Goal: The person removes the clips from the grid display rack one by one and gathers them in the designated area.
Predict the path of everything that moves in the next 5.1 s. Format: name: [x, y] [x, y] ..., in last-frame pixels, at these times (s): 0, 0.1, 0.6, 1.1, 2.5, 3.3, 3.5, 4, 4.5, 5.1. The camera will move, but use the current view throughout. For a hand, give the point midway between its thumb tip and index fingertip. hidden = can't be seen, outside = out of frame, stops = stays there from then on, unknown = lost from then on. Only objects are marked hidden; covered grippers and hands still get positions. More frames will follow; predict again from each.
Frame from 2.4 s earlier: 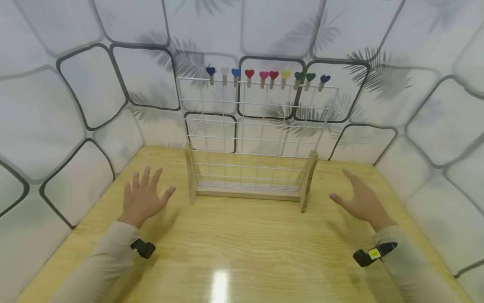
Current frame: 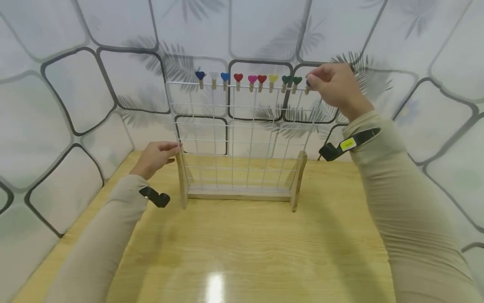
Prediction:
dark blue heart clip: [309, 86] [308, 86] [308, 86] [312, 81] [329, 142] [328, 180] [325, 187] [321, 203] stops
right hand: [305, 78] [305, 79] [308, 78] [311, 72] [331, 136] [328, 176] [325, 182] [321, 197] [320, 201] [319, 202]

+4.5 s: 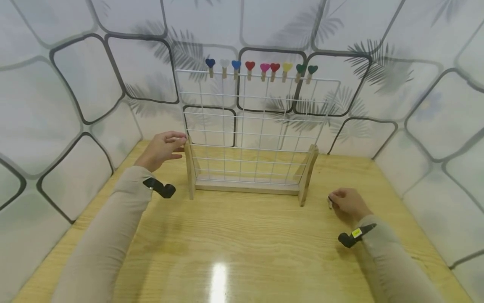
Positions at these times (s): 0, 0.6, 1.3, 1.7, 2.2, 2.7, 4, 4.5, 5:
green heart clip: [311, 72] [311, 72] [311, 72] [311, 72] [311, 72] [311, 72] [311, 64] [322, 86] [335, 115]
right hand: [329, 196] [328, 197] [335, 185] [346, 150] [347, 93] [319, 66] [314, 59] [322, 82] [334, 111]

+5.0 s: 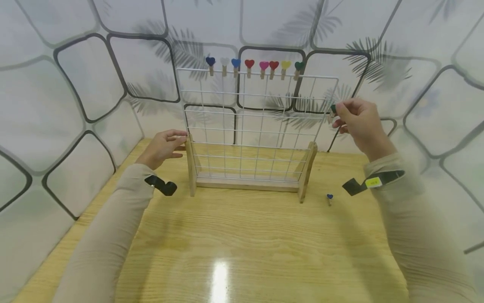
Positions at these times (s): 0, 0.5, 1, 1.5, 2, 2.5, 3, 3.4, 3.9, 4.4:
green heart clip: [333, 113] [340, 140] [340, 163] [339, 182] [337, 195] [336, 198] stops
right hand: [332, 108] [340, 137] [340, 160] [338, 177] [336, 190] [336, 193] [338, 191] [342, 169] [346, 134] [345, 88]

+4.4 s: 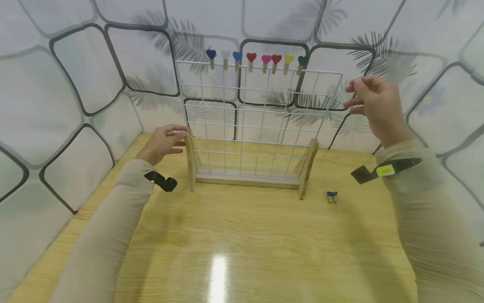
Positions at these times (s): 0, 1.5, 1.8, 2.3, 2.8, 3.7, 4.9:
green heart clip: [301, 64] [301, 65] [301, 64] [304, 62] [316, 95] [342, 142] [345, 197]
right hand: [349, 84] [300, 59] [301, 58] [305, 56] [315, 89] [340, 136] [343, 192]

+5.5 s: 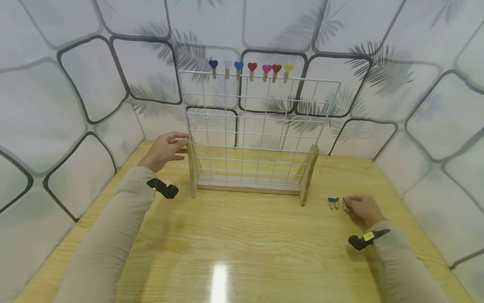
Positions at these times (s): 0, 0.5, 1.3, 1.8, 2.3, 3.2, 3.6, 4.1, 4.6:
right hand: [343, 199] [343, 200] [349, 173] [348, 133] [331, 101] [301, 65] [286, 67] [284, 68] [289, 60]

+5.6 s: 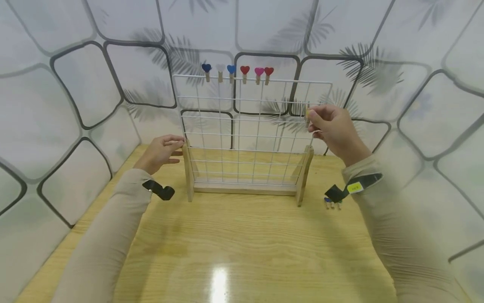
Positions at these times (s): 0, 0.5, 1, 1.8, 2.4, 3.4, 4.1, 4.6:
yellow heart clip: [309, 116] [330, 150] [342, 175] [346, 201] stops
right hand: [306, 113] [329, 145] [342, 168] [343, 197] [344, 199] [355, 152] [333, 96] [301, 77]

